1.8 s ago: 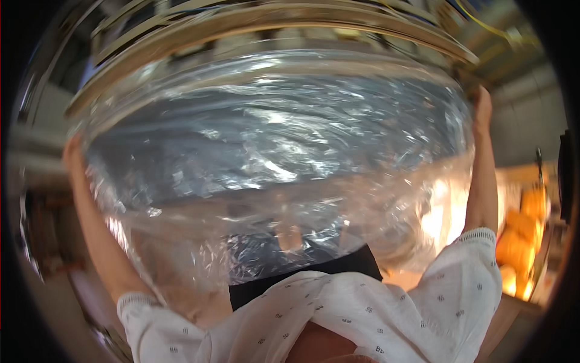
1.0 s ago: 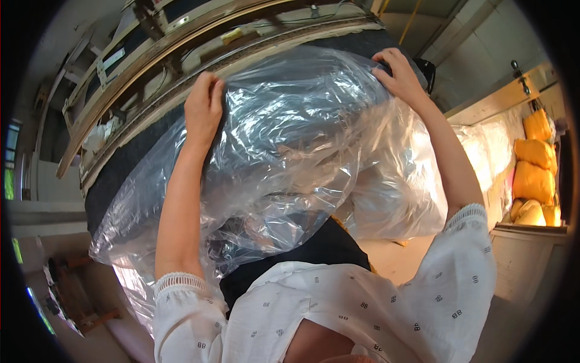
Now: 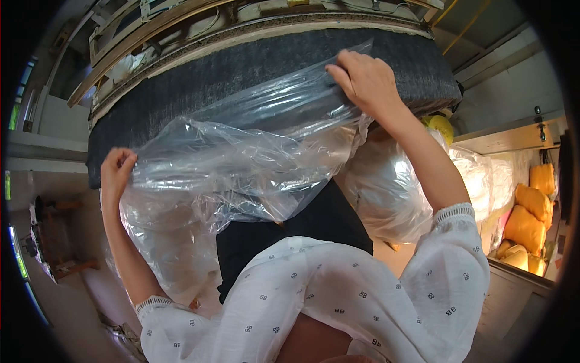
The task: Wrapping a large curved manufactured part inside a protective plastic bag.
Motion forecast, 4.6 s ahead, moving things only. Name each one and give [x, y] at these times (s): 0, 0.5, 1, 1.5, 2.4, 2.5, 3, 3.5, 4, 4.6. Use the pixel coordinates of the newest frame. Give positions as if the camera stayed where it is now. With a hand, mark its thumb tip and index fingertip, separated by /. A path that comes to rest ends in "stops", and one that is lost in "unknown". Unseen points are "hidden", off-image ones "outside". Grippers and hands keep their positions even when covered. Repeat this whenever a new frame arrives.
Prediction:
large clear plastic bag: [258, 150] [257, 137] [267, 141] [275, 136] [275, 146] [280, 148] [261, 116] [256, 118] [263, 112] [260, 118]
left hand: [133, 156]/[131, 158] [136, 99]/[133, 100] [143, 102]/[141, 102] [146, 106]/[145, 106] [113, 172]/[110, 173] [117, 190]/[114, 186] [91, 131]/[94, 127] [143, 66]/[143, 69] [134, 72]/[135, 77] [127, 118]/[128, 120]
right hand: [334, 75]/[343, 65] [373, 120]/[377, 107] [432, 96]/[419, 110] [404, 126]/[412, 145] [359, 58]/[361, 53] [362, 52]/[364, 50] outside/[373, 0] [366, 15]/[371, 16] [386, 11]/[392, 18] [356, 36]/[369, 37]

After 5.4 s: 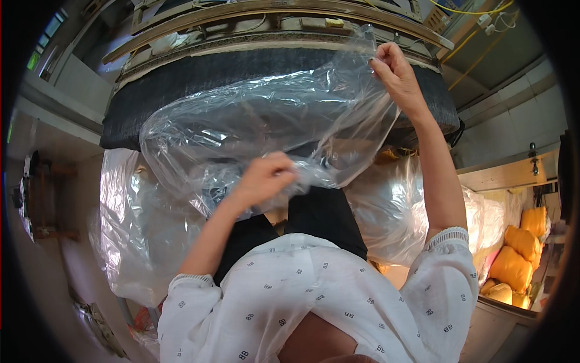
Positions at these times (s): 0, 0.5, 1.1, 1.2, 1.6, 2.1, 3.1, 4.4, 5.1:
large clear plastic bag: [267, 127] [243, 117] [219, 109] [219, 122] [293, 131] [286, 134] [318, 115] [321, 102] [244, 127]
clear plastic sheet: hidden hidden hidden hidden hidden hidden [409, 204] [435, 221] [412, 199]
left hand: [283, 174]/[285, 165] [117, 167]/[94, 145] [91, 82]/[100, 62] [36, 81]/[36, 84] [86, 123]/[85, 125] [84, 133]/[82, 139] [191, 65]/[178, 62] [179, 61]/[167, 58] [355, 140]/[349, 140]
right hand: [373, 61]/[378, 61] [356, 112]/[349, 108] [362, 153]/[352, 147] [383, 163]/[377, 153] [479, 116]/[476, 113] [431, 85]/[437, 80] [464, 147]/[463, 148] [470, 237]/[463, 238] [431, 200]/[431, 199]

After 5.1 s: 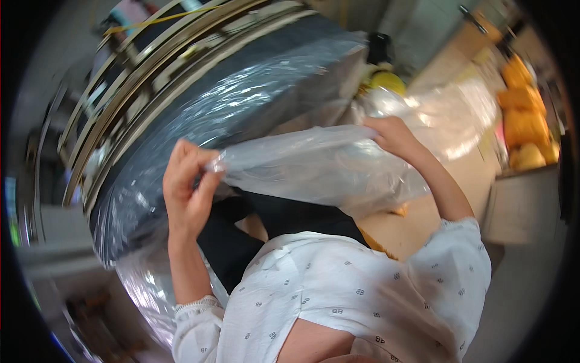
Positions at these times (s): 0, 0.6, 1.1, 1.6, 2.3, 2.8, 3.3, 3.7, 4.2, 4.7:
large clear plastic bag: [231, 118] [231, 118] [231, 118] [231, 118] [231, 118] [231, 118] [231, 118] [231, 118] [177, 175] [195, 171]
clear plastic sheet: [313, 168] [206, 254] [164, 231] [177, 223] [156, 241] [159, 242] [164, 240] [168, 232] [192, 226] [240, 226]
left hand: [218, 164]/[217, 166] [126, 268]/[123, 262] [142, 190]/[127, 179] [112, 171]/[116, 167] [87, 195]/[86, 194] [107, 260]/[107, 262] [106, 252]/[104, 254] [94, 252]/[94, 252] stops
right hand: [367, 134]/[367, 133] [157, 204]/[147, 196] [171, 193]/[154, 177] [170, 197]/[152, 177] [166, 180]/[164, 176] [205, 125]/[207, 128] [198, 127]/[206, 125] [203, 123]/[201, 121] [273, 178]/[277, 179] [277, 123]/[286, 121]

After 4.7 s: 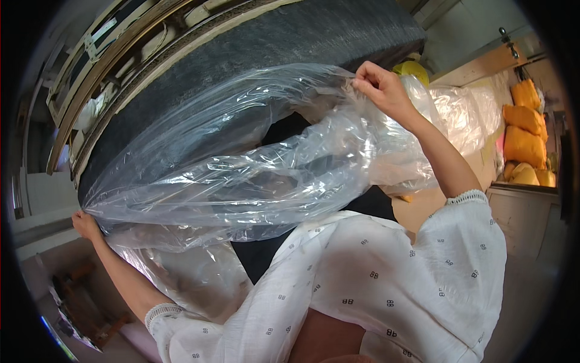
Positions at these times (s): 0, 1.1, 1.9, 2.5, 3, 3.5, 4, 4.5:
large clear plastic bag: [227, 123] [259, 107] [237, 82] [237, 82] [237, 82] [237, 82] [253, 108] [247, 107]
clear plastic sheet: [254, 191] [281, 200] [219, 181] [171, 183] [228, 150] [302, 111] [284, 116] [273, 118]
left hand: [79, 210]/[77, 213] [80, 232]/[78, 234] [77, 194]/[79, 195] [75, 193]/[75, 194] [75, 195]/[74, 196] [75, 207]/[74, 209] [78, 227]/[76, 230] [72, 283]/[71, 280]
right hand: [355, 89]/[362, 90] outside [197, 105]/[195, 101] [94, 160]/[114, 151] [396, 49]/[385, 40] outside [387, 8]/outside [336, 26]/[328, 10]

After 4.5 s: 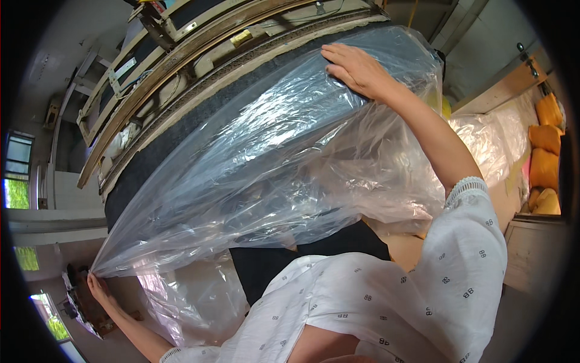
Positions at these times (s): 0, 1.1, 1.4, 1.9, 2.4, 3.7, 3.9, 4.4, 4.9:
large clear plastic bag: [267, 141] [270, 140] [274, 138] [267, 141] [276, 150] [279, 156] [260, 149] [271, 157] [277, 160]
clear plastic sheet: [276, 163] [240, 163] [239, 162] [225, 169] [270, 165] [285, 177] [258, 172] [248, 169] [247, 166]
left hand: [90, 276]/[89, 273] [105, 181]/[106, 181] [105, 177]/[106, 182] [96, 196]/[101, 194] [91, 223]/[88, 225] [136, 268]/[136, 262] [110, 214]/[112, 208] [118, 158]/[119, 159] [119, 163]/[121, 172]
right hand: [333, 70]/[326, 53] [376, 11]/[379, 12] [377, 7]/[384, 8] [386, 0]/[386, 0] [380, 63]/[383, 50] [353, 27]/[348, 27] [348, 15]/[350, 15] [341, 17]/[347, 18] [354, 9]/[361, 14]

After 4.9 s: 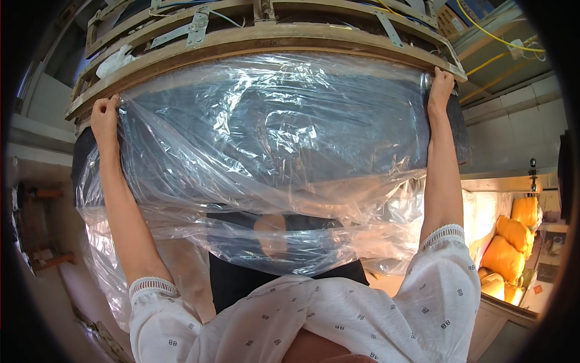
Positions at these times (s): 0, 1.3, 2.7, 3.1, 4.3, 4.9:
large clear plastic bag: [272, 154] [230, 187] [207, 226] [282, 235] [266, 320] [262, 242]
clear plastic sheet: [276, 168] [246, 193] [214, 234] [285, 248] [267, 325] [272, 248]
left hand: [113, 95]/[111, 106] [165, 226]/[147, 221] [192, 317]/[181, 303] [344, 308]/[360, 288] [220, 306]/[214, 314] [52, 178]/[51, 168]
right hand: [435, 68]/[435, 74] [360, 122]/[351, 93] [389, 25]/[384, 12] [286, 243]/[270, 206] [303, 308]/[297, 298] [397, 264]/[398, 259]

